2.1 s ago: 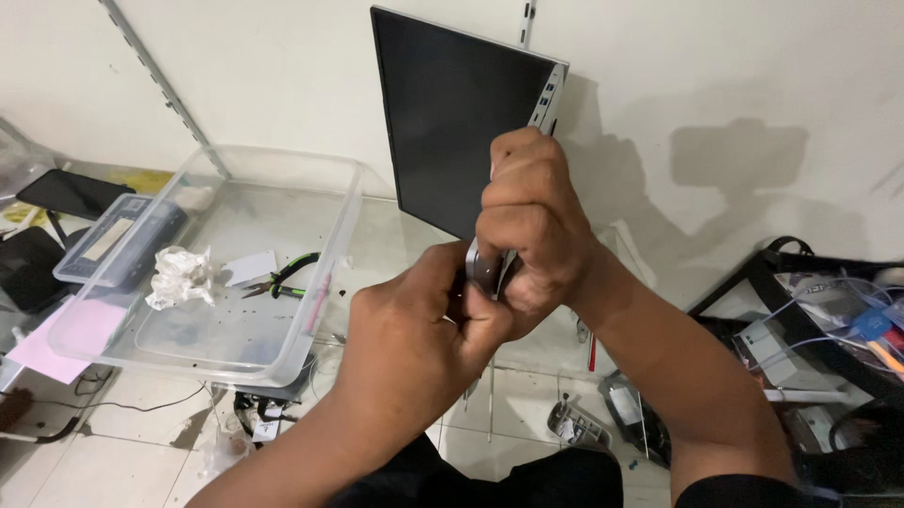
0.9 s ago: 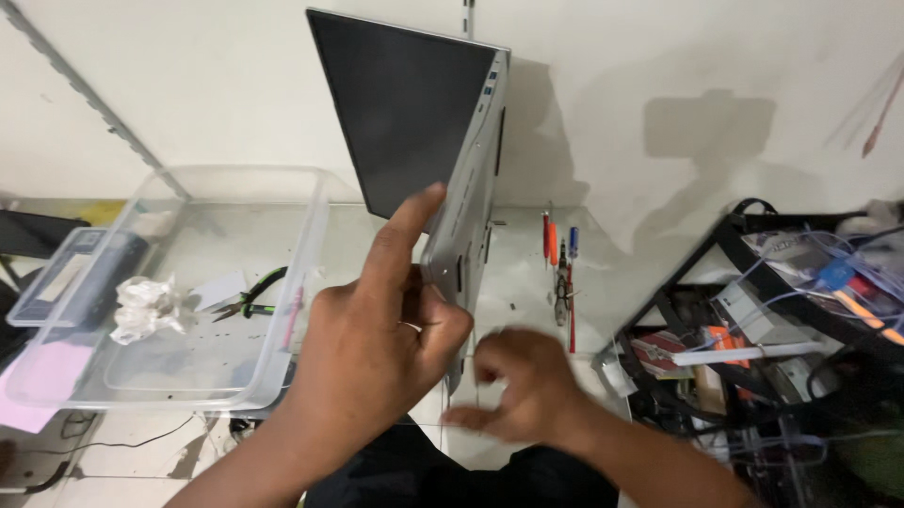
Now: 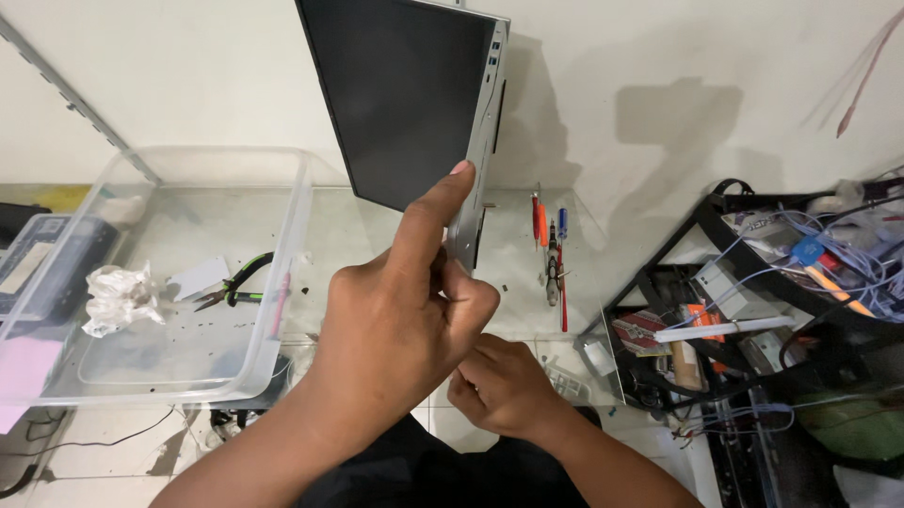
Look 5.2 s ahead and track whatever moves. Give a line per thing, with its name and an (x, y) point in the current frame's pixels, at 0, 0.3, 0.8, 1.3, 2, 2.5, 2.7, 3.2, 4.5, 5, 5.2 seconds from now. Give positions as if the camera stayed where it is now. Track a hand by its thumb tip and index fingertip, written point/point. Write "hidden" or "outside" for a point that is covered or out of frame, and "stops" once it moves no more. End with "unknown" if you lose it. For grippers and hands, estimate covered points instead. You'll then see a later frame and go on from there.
silver laptop: (455, 148) (457, 149) (452, 149) (454, 154) (455, 155) (444, 176) (428, 181) (433, 172) (432, 182) (427, 179) (438, 177)
pale gray plastic pry pick: hidden hidden hidden hidden (463, 405) (542, 352) (561, 290) (557, 240) (520, 248) (516, 253) (504, 253)
left hand: (438, 275)/(461, 181) (448, 282)/(466, 181) (443, 280)/(460, 185) (451, 283)/(472, 189) (450, 277)/(468, 181) (439, 273)/(467, 212) (456, 273)/(488, 209) (455, 286)/(476, 224) (474, 284)/(480, 225) (462, 286)/(480, 223) (483, 264)/(480, 222)
right hand: (462, 374)/(472, 378) (445, 376)/(472, 384) (459, 370)/(483, 394) (449, 364)/(466, 376) (459, 408)/(474, 423) (528, 358)/(550, 359) (546, 298)/(574, 287) (545, 243)/(560, 236) (504, 240)/(514, 240) (492, 243)/(502, 230) (480, 245)/(488, 226)

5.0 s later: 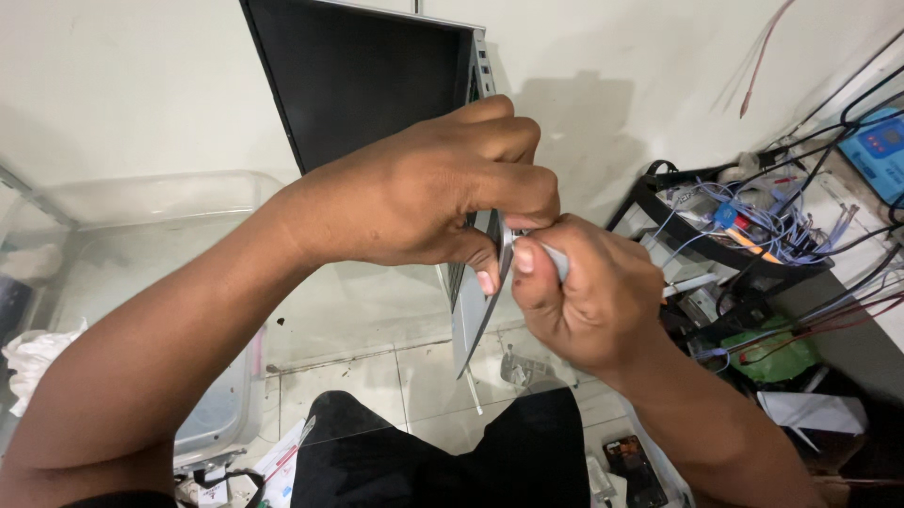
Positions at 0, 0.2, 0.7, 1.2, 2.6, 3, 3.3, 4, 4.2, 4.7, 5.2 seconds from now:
silver laptop: (469, 195) (471, 191) (472, 198) (477, 207) (485, 204) (484, 200) (483, 203) (472, 198) (478, 203) (481, 200) (482, 209)
pale gray plastic pry pick: (548, 255) (543, 257) (535, 263) (533, 279) (530, 300) (530, 300) (525, 293) (500, 322) (495, 328) (479, 348) (473, 356)
left hand: (523, 295)/(522, 232) (521, 270)/(524, 231) (495, 260)/(520, 232) (502, 299)/(524, 227) (521, 253)/(536, 215) (520, 270)/(543, 208) (531, 265)/(546, 214) (533, 263)/(544, 212) (536, 265)/(544, 203) (532, 264)/(530, 205) (532, 273)/(541, 205)
right hand: (528, 249)/(526, 235) (524, 252)/(518, 233) (522, 260)/(531, 271) (526, 298)/(528, 287) (516, 301)/(526, 304) (505, 309)/(532, 297) (520, 296)/(524, 308) (510, 317)/(508, 326) (490, 332)/(500, 340) (479, 353)/(486, 362) (470, 370)/(477, 371)

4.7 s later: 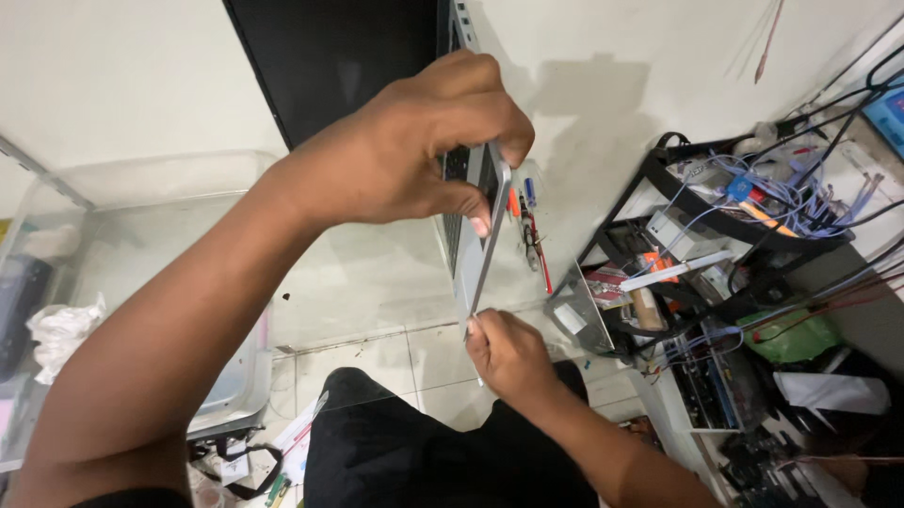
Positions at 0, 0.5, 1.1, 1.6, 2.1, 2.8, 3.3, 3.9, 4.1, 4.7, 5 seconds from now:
silver laptop: (458, 162) (458, 172) (450, 148) (427, 145) (383, 180) (369, 184) (371, 188) (370, 186) (371, 185) (369, 185) (371, 177)
pale gray plastic pry pick: (473, 322) (468, 331) (462, 340) (418, 361) (366, 385) (352, 384) (353, 387) (358, 390) (361, 391) (396, 273) (417, 202)
left hand: (511, 228)/(507, 166) (511, 237)/(517, 166) (502, 256)/(467, 172) (432, 255)/(408, 197) (342, 284)/(309, 237) (311, 298)/(279, 262) (314, 303)/(278, 272) (317, 306)/(292, 267) (318, 304)/(294, 263) (333, 303)/(302, 271) (326, 295)/(299, 257)
right hand: (473, 327)/(481, 336) (466, 345)/(474, 346) (456, 355)/(475, 364) (424, 369)/(434, 368) (360, 385)/(383, 387) (355, 397)/(365, 400) (359, 406)/(362, 415) (363, 404)/(382, 424) (362, 406)/(382, 410) (360, 403)/(375, 425) (384, 401)/(386, 406)

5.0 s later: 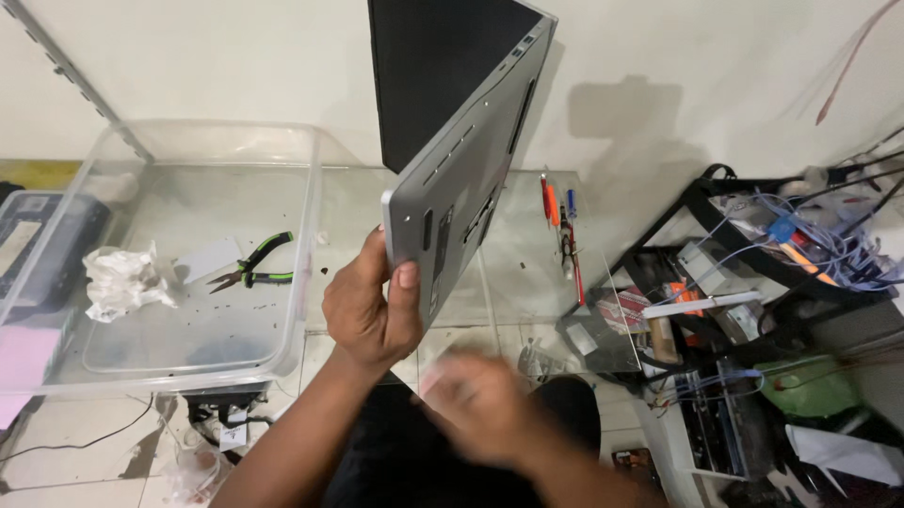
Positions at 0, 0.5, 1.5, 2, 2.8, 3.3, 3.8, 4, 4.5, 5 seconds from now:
silver laptop: (463, 162) (465, 164) (473, 229) (466, 229) (423, 243) (421, 222) (399, 225) (388, 232) (410, 230) (415, 230)
pale gray plastic pry pick: (489, 196) (554, 66) (647, 203) (763, 173) hidden hidden (327, 61) (288, 103) (284, 110) (274, 122)
left hand: (403, 269)/(383, 229) (400, 241)/(402, 202) (281, 194)/(274, 254) (271, 160)/(295, 153) (272, 165)/(300, 180) (281, 152)/(290, 185) (280, 147)/(275, 197) (275, 150)/(268, 194) (285, 137)/(310, 179) (286, 135)/(296, 185)
right hand: (425, 385)/(423, 391) (574, 47)/(573, 88) (672, 186)/(663, 214) (728, 147)/(721, 197) (371, 142)/(358, 143) (376, 141)/(364, 148) (330, 85)/(268, 10) (287, 128)/(284, 112) (282, 124)/(278, 114) (293, 132)/(296, 123)

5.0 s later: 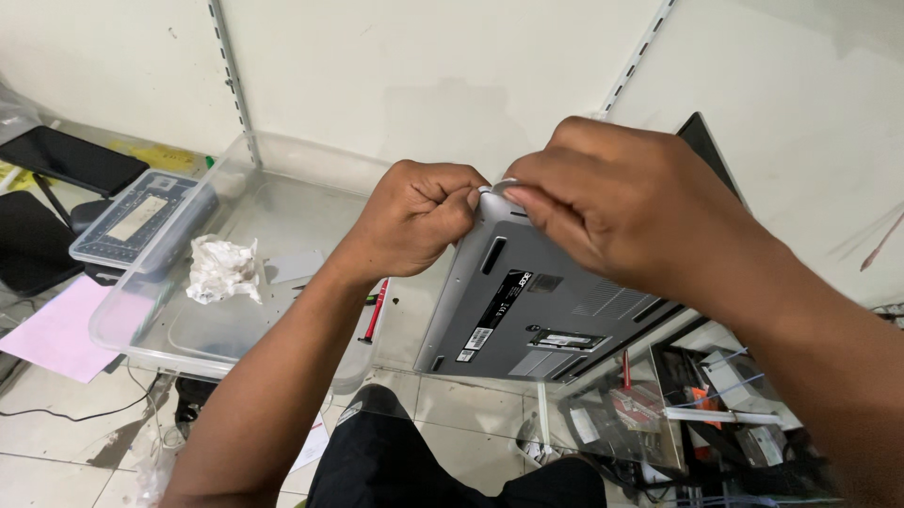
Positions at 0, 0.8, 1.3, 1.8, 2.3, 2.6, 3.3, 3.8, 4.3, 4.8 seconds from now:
pale gray plastic pry pick: (503, 185) (491, 188) (494, 193) (514, 200) (534, 208) (532, 210) (533, 202) (534, 196) (534, 201) (525, 199)
left hand: (481, 191)/(471, 229) (462, 202)/(457, 224) (474, 194)/(464, 225) (469, 201)/(463, 228) (477, 199)/(500, 224) (470, 203)/(476, 227) (473, 202)/(493, 229) (480, 197)/(498, 225) (477, 199)/(513, 218) (477, 195)/(519, 202)
right hand: (517, 195)/(518, 189) (503, 192)/(508, 197) (528, 201)/(540, 209) (539, 211)/(526, 186) (552, 213)/(547, 207) (549, 219)/(552, 213) (542, 221)/(535, 211) (544, 211)/(534, 210) (547, 214)/(536, 204) (531, 198)/(531, 208)

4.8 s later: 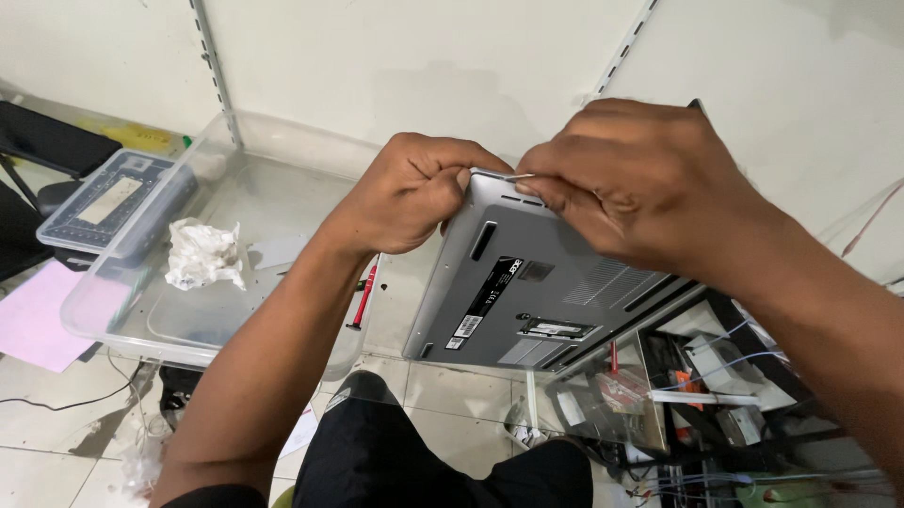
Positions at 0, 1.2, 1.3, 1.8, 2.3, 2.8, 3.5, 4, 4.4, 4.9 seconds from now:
silver laptop: (561, 272) (583, 276) (589, 280) (595, 281) (592, 281) (590, 287) (571, 273) (592, 275) (645, 257) (537, 287)
pale gray plastic pry pick: (520, 176) (592, 180) (592, 178) (692, 164) (730, 165) (735, 155) (762, 157) (774, 177) hidden hidden
left hand: (469, 174)/(513, 182) (479, 176)/(507, 181) (491, 183)/(507, 171) (582, 266)/(533, 189) (575, 282)/(520, 186) (589, 287)/(513, 191) (428, 244)/(446, 247) (439, 299)/(432, 333) (546, 259)/(478, 257) (617, 329)/(512, 277)
right hand: (526, 176)/(526, 186) (601, 189)/(590, 182) (598, 181)/(613, 201) (692, 167)/(686, 142) (742, 156)/(725, 158) (747, 143)/(732, 150) (773, 169)/(757, 113) (781, 179)/(791, 180) (842, 244)/(807, 235) (631, 324)/(624, 311)

